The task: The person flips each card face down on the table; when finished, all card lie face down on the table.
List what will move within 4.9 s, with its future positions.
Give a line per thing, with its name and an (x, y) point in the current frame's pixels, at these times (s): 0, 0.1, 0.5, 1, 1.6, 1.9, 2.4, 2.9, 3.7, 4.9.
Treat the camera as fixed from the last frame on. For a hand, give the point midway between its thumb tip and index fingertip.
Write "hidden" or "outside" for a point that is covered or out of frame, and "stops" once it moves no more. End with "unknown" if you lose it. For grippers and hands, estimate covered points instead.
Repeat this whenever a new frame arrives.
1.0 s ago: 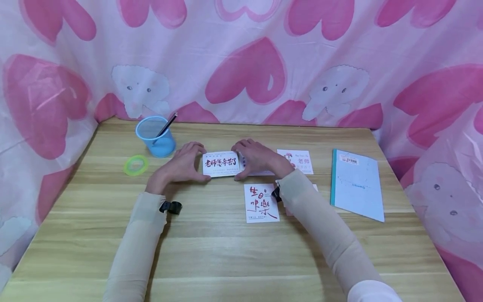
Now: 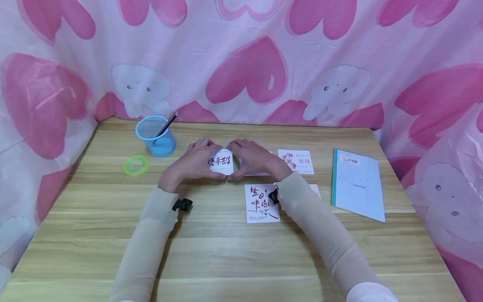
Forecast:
white card with a line of red calligraphy: (219, 161) (219, 161) (218, 154) (222, 151) (219, 158) (219, 160) stops
left hand: (223, 163) (224, 163) (219, 152) (218, 145) (205, 158) (207, 159) (207, 162) (206, 163) (226, 161) (247, 162)
right hand: (227, 164) (227, 164) (229, 159) (228, 162) (234, 160) (234, 161) (234, 162) (234, 162) (264, 160) (269, 161)

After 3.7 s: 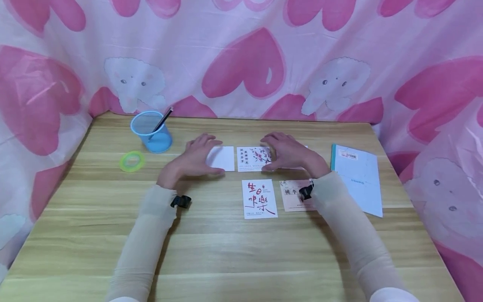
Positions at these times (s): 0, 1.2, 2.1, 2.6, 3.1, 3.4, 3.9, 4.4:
white card with blossom branches: (254, 159) (255, 156) (253, 149) (257, 147) (254, 151) (257, 154) stops
left hand: (223, 157) (244, 158) (254, 151) (257, 145) (244, 151) (246, 154) (246, 157) (252, 153)
right hand: (262, 156) (267, 157) (266, 152) (258, 154) (266, 153) (267, 156) (267, 157) (292, 154)

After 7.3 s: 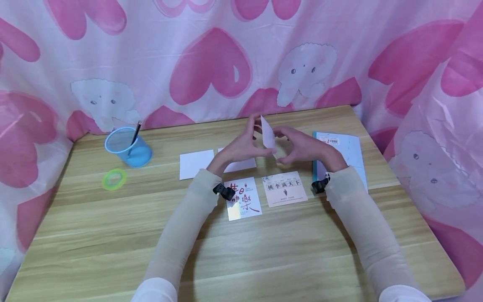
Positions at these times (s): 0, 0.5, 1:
white card with pink flower bouquet: (267, 134) (271, 145) (276, 151)
left hand: (271, 133) (262, 146) (268, 152)
right hand: (274, 146) (287, 144) (291, 150)

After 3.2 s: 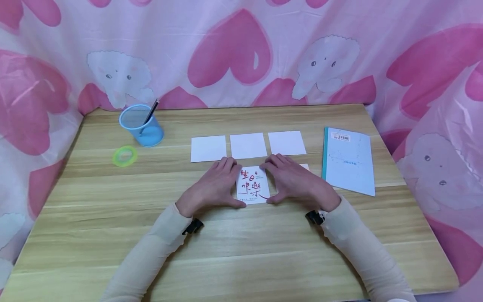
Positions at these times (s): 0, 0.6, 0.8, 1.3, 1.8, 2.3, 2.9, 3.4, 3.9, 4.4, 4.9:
birthday card with large red characters: (253, 185) (252, 184) (252, 184) (252, 185) (251, 183) (250, 174) (257, 176) (259, 173) (257, 180) stops
left hand: (244, 187) (246, 187) (247, 186) (249, 188) (251, 185) (256, 174) (263, 170) (250, 175) (246, 185) (245, 186) (276, 180)
right hand: (264, 185) (263, 183) (263, 184) (261, 185) (262, 185) (263, 179) (258, 180) (270, 176) (265, 181) (265, 179) (308, 179)

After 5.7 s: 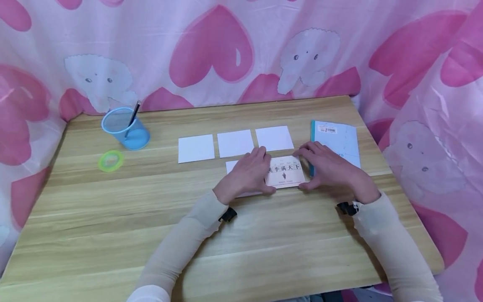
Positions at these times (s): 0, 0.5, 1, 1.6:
pale pink card with black characters: (285, 172) (288, 169) (288, 156) (285, 159)
left hand: (272, 179) (286, 170) (290, 160) (292, 157)
right hand: (297, 173) (296, 168) (282, 170) (280, 172)

